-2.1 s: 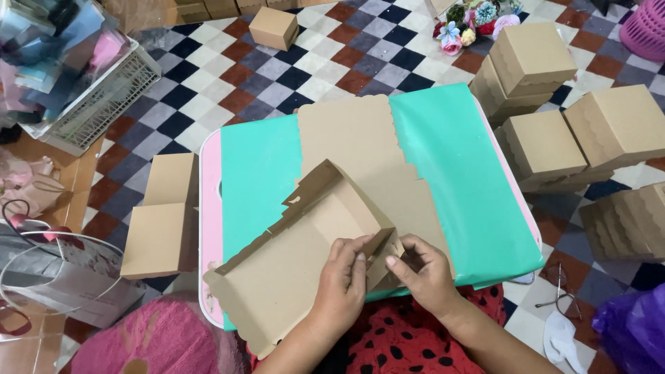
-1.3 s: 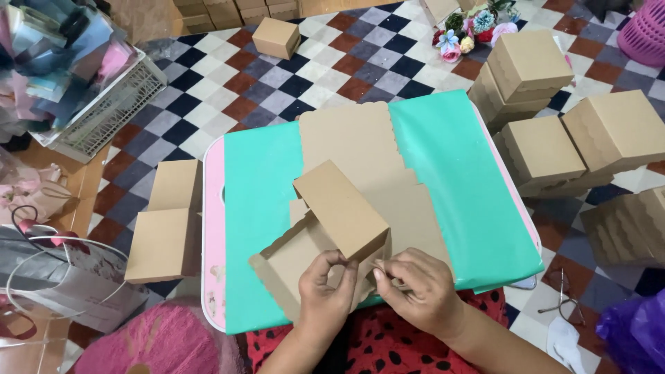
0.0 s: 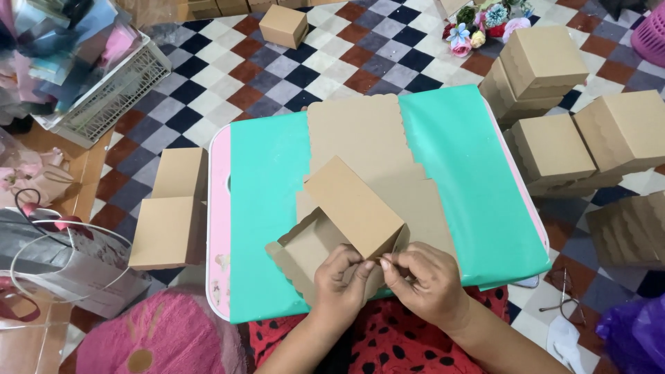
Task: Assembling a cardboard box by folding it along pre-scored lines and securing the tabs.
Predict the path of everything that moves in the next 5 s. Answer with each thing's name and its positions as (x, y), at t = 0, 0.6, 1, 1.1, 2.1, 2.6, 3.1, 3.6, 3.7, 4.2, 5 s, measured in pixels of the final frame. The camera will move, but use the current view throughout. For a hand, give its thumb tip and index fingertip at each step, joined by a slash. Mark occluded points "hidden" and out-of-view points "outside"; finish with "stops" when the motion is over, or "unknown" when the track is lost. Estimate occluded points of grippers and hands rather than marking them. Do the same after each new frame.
brown cardboard box with scalloped lid: (338, 231) (340, 229) (342, 230) (342, 230) (349, 231) (355, 230) (355, 235) (313, 244) (312, 234) (325, 244) (349, 234)
left hand: (370, 262)/(364, 268) (373, 257)/(369, 260) (374, 259)/(371, 262) (372, 260)/(371, 260) (378, 267)/(381, 263) (382, 268)/(385, 262) (386, 274)/(391, 278) (376, 299)/(406, 291) (372, 317)/(383, 305) (281, 252)/(262, 227) (291, 228)/(299, 225)
right hand: (384, 262)/(391, 265) (390, 256)/(398, 261) (388, 258)/(398, 268) (386, 259)/(396, 269) (393, 276)/(394, 267) (394, 276)/(395, 269) (403, 273)/(404, 271) (394, 268)/(408, 239) (386, 270)/(402, 237) (377, 261)/(384, 234) (416, 271)/(435, 224)

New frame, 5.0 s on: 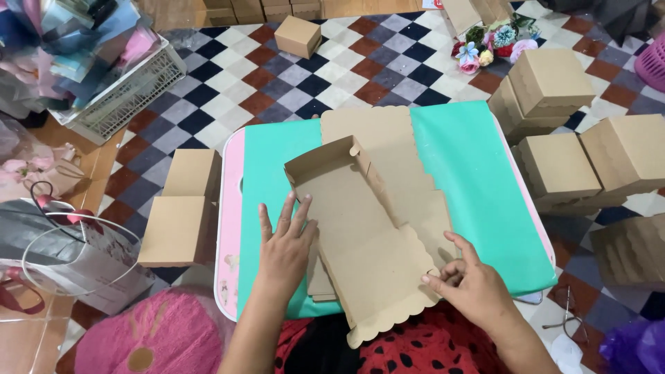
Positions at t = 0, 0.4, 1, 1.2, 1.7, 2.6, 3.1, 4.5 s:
brown cardboard box with scalloped lid: (362, 239) (391, 232) (389, 228) (389, 232) (401, 235) (400, 246) (398, 242) (428, 235)
left hand: (305, 230)/(312, 228) (337, 254)/(345, 258) (352, 247)/(362, 254) (355, 246)/(365, 241) (364, 248)/(367, 252) (374, 262)/(373, 250) (386, 255)/(381, 232) (383, 265)/(349, 221)
right hand: (426, 279)/(446, 233) (496, 228)/(513, 214) (521, 244)/(518, 257) (527, 251)/(521, 256) (395, 322)/(401, 301) (415, 253)/(411, 270) (398, 258)/(390, 238) (416, 255)/(416, 247)

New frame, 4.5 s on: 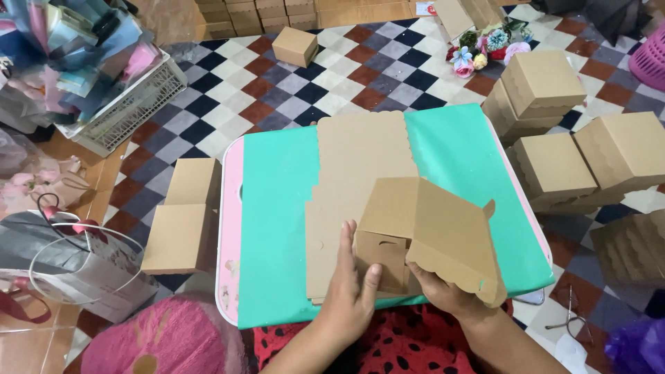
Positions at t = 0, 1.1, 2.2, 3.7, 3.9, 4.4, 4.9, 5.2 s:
brown cardboard box with scalloped lid: (421, 237) (374, 227) (389, 223) (378, 211) (380, 209) (379, 209) (370, 209) (372, 206)
left hand: (377, 268)/(343, 226) (376, 265)/(389, 250) (397, 266)/(403, 248) (405, 249)/(410, 242) (404, 249)/(409, 246) (403, 251)/(406, 247) (399, 252)/(398, 251) (396, 255)/(377, 272)
right hand: (412, 258)/(410, 249) (430, 260)/(405, 259) (437, 251)/(445, 258) (425, 257)/(439, 252) (425, 253)/(434, 253) (420, 255)/(434, 261) (416, 258)/(417, 251) (416, 265)/(411, 253)

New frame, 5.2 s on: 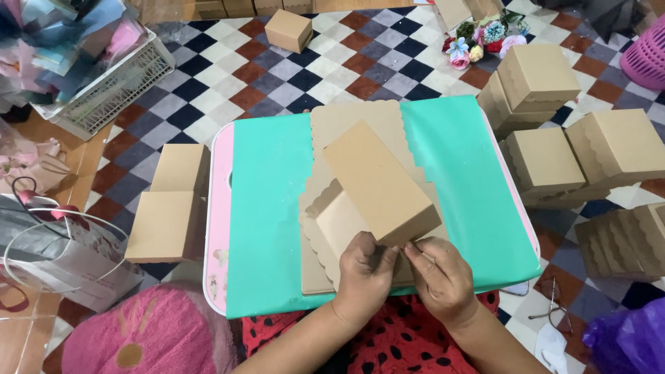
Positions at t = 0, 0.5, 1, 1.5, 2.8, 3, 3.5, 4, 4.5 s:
brown cardboard box with scalloped lid: (369, 195) (369, 191) (381, 234) (403, 239) (348, 217) (347, 218) (351, 226) (352, 235) (354, 230)
left hand: (392, 246)/(373, 263) (398, 251)/(391, 249) (429, 283)/(435, 254) (337, 235)/(317, 202) (385, 272)/(388, 244) (366, 261)/(382, 250) (380, 263)/(411, 244) (383, 276)/(408, 255) (385, 287)/(393, 272)
right hand: (412, 256)/(408, 244) (404, 252)/(407, 233) (435, 229)/(430, 216) (472, 247)/(444, 203) (402, 251)/(403, 226) (402, 252)/(401, 231) (414, 236)/(416, 209) (412, 261)/(405, 214) (404, 244)/(407, 212)

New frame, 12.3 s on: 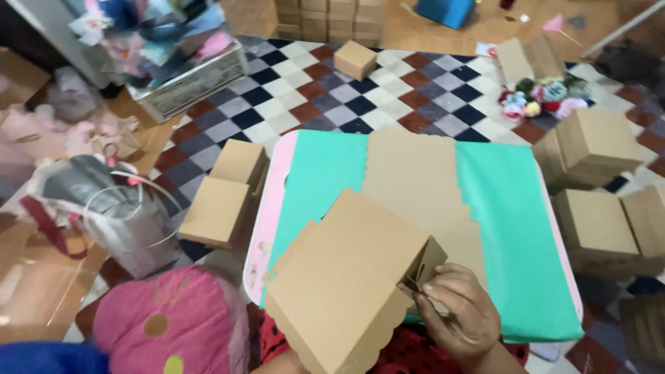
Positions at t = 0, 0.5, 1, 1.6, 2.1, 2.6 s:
brown cardboard box with scalloped lid: (348, 275) (351, 281) (343, 275) (403, 237) (412, 249) (374, 269)
right hand: (420, 300)/(427, 291) (415, 306)/(412, 291) (390, 307)/(439, 280) (460, 244)/(459, 229) (463, 245)/(466, 228) (437, 277)/(434, 242)

